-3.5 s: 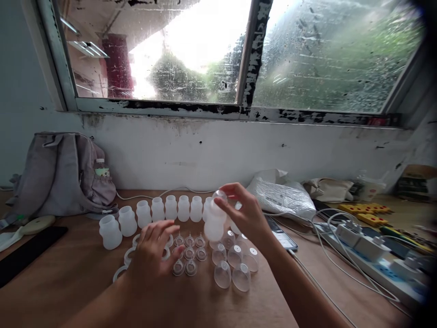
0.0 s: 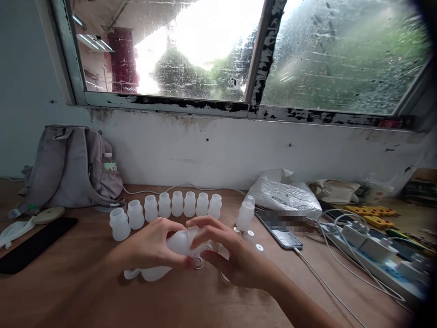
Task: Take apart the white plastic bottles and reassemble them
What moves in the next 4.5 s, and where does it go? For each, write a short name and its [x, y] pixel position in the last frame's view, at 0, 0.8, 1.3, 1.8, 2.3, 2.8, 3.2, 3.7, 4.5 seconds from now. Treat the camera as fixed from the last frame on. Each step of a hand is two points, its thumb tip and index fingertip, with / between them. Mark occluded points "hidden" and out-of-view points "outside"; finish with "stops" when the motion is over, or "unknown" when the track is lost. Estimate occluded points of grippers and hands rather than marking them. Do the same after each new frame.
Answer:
white plastic bottle body: [168, 253] [170, 251] [176, 242] [175, 229] [188, 232] [230, 210] [228, 212] [228, 211] [230, 209]
white screw ring: [193, 241] [196, 237] [206, 226] [203, 284] [203, 284] [204, 284] [204, 284] [202, 287] [189, 235]
clear silicone nipple: hidden [207, 231] [215, 221] [204, 277] [203, 280] [205, 281] [205, 280] [203, 283] [194, 234]
left hand: [197, 264]/[190, 256] [198, 261]/[190, 253] [198, 249]/[192, 236] [185, 230]/[179, 220] [200, 245]/[194, 225] [208, 279]/[205, 265] [207, 293]/[204, 280] [207, 304]/[206, 275] [189, 239]/[190, 231]
right hand: [204, 254]/[192, 239] [212, 233]/[212, 229] [219, 220]/[219, 222] [211, 271]/[207, 276] [201, 236]/[199, 235] [236, 204]/[233, 205] [233, 209]/[231, 206] [231, 211]/[230, 199] [194, 242]/[196, 235]

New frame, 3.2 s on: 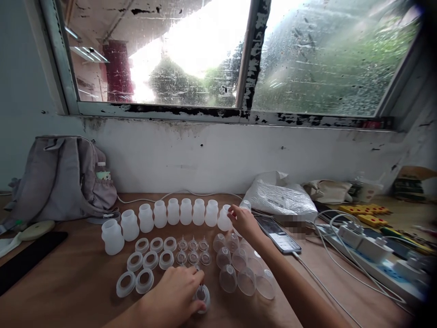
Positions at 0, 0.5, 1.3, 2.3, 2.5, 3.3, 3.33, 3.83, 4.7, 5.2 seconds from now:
white plastic bottle body: [240, 223] [240, 223] [240, 223] [240, 223] [240, 223] [240, 223] [240, 223] [240, 223] [191, 252] [181, 301]
clear dome cap: [246, 205] [246, 205] [246, 205] [246, 205] [246, 205] [246, 205] [246, 205] [246, 205] [220, 226] [210, 239]
white screw ring: [201, 299] [199, 302] [183, 246] [170, 270] [164, 280] stops
white screw ring: [244, 212] [244, 212] [244, 212] [244, 212] [244, 212] [244, 212] [244, 212] [244, 212] [211, 233] [203, 254]
clear silicone nipple: [201, 294] [199, 298] [188, 245] [201, 262] [204, 267] [206, 273] stops
left hand: [205, 308]/[201, 293] [204, 320]/[203, 288] [185, 250]/[185, 241] [174, 279]/[172, 267] [158, 288]/[167, 273] [149, 284]/[165, 261] [146, 283]/[162, 264] [140, 286]/[153, 266] [201, 262]/[192, 222] [200, 264]/[208, 275]
right hand: [230, 214]/[228, 212] [228, 217]/[226, 205] [190, 253]/[191, 245] [203, 272]/[195, 262] [209, 272]/[202, 263] [211, 271]/[208, 269] [211, 271]/[208, 270] [210, 237]/[211, 236] [222, 234]/[220, 218] [214, 241]/[202, 233]

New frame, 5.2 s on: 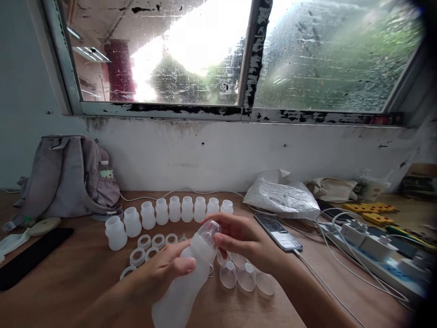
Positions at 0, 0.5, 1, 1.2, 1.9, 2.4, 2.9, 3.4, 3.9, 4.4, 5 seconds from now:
white plastic bottle body: [180, 292] [174, 259] [169, 236] [169, 238] [172, 240] [183, 260] [190, 283] [186, 278] [187, 267] [183, 266] [174, 265]
clear dome cap: [209, 234] [242, 205] [232, 276] [227, 305] [229, 305] stops
white screw ring: [202, 249] [182, 224] [167, 205] [168, 206] [174, 209] [195, 224] [211, 256] [209, 254] [206, 251] [204, 247] [211, 221]
clear silicone nipple: [209, 234] [185, 212] [168, 197] [169, 197] [175, 199] [199, 216] [220, 251] [220, 239] [215, 243] [213, 240] [220, 216]
right hand: [213, 236]/[202, 228] [246, 211]/[238, 197] [236, 284]/[225, 270] [225, 314]/[218, 289] [225, 306]/[221, 292] [210, 219]/[217, 239] [194, 263]/[220, 259] [231, 261]/[214, 226] [218, 236]/[232, 245] [218, 233]/[221, 237] [226, 216]/[225, 214]

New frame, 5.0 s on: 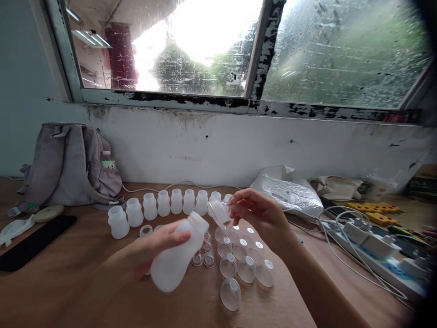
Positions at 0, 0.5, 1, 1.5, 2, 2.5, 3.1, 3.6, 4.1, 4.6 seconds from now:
white plastic bottle body: [178, 256] [173, 215] [194, 232] [246, 207] [242, 214] stops
white screw ring: [217, 213] [191, 286] [192, 285] [194, 285] [193, 285] [193, 275] [193, 241] [170, 250] [121, 248] [117, 254]
clear silicone nipple: [227, 209] [192, 278] [193, 282] [194, 280] [194, 281] [193, 273] [202, 240] [199, 244] [181, 285] [178, 282]
left hand: [192, 228]/[202, 231] [168, 196]/[184, 201] [203, 241]/[194, 210] [193, 305]/[196, 280] [189, 301]/[192, 276] [190, 286]/[193, 269] [194, 250]/[196, 231] [172, 256]/[175, 237] [124, 248]/[124, 240] [122, 254]/[121, 241]
right hand: [231, 209]/[230, 208] [192, 278]/[198, 276] [207, 227]/[208, 224] [253, 202]/[251, 202] [248, 210]/[246, 210] [242, 201]/[242, 200] [202, 243]/[201, 238] [205, 254]/[199, 247] [186, 287]/[182, 272] [185, 282]/[185, 277]

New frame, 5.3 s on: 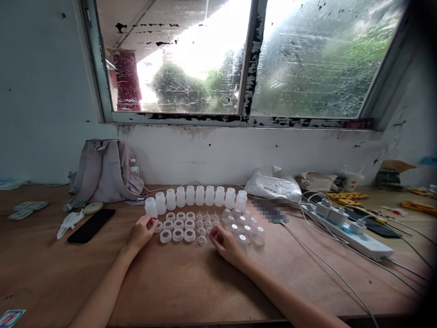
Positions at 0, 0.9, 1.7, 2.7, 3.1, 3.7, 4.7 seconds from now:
white screw ring: [189, 235] hidden [181, 227] [196, 247] [197, 253] [204, 239] [209, 235]
clear silicone nipple: [202, 241] [202, 241] [197, 255] [200, 248] [198, 250] [206, 236] [208, 236]
left hand: [158, 221]/[158, 221] [202, 224]/[206, 224] [189, 227]/[189, 226] [203, 266]/[203, 246] [202, 250]/[199, 246] [205, 230]/[205, 231] [208, 242]/[212, 234]
right hand: [212, 236]/[211, 238] [217, 238]/[211, 233] [203, 256]/[201, 250] [209, 243]/[204, 237] [210, 245]/[204, 239] [210, 240]/[210, 238] [214, 237]/[214, 232]

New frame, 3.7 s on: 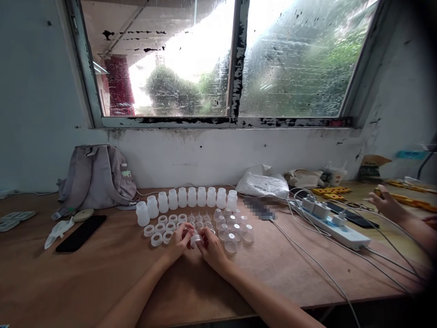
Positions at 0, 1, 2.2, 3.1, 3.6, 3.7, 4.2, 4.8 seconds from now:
white screw ring: [195, 240] [200, 236] [202, 238] [190, 233] [188, 234] [188, 233] stops
left hand: [194, 230]/[195, 232] [197, 243]/[201, 234] [200, 244]/[202, 236] [188, 226]/[195, 224] [194, 231]/[194, 234] [193, 230]/[195, 233] [152, 207]/[144, 203] [150, 214]/[140, 211]
right hand: [200, 240]/[199, 238] [204, 237]/[204, 232] [207, 240]/[204, 233] [197, 234]/[196, 234] [196, 239]/[198, 248] [197, 239]/[199, 248] [200, 235]/[198, 239] [200, 234]/[198, 237]

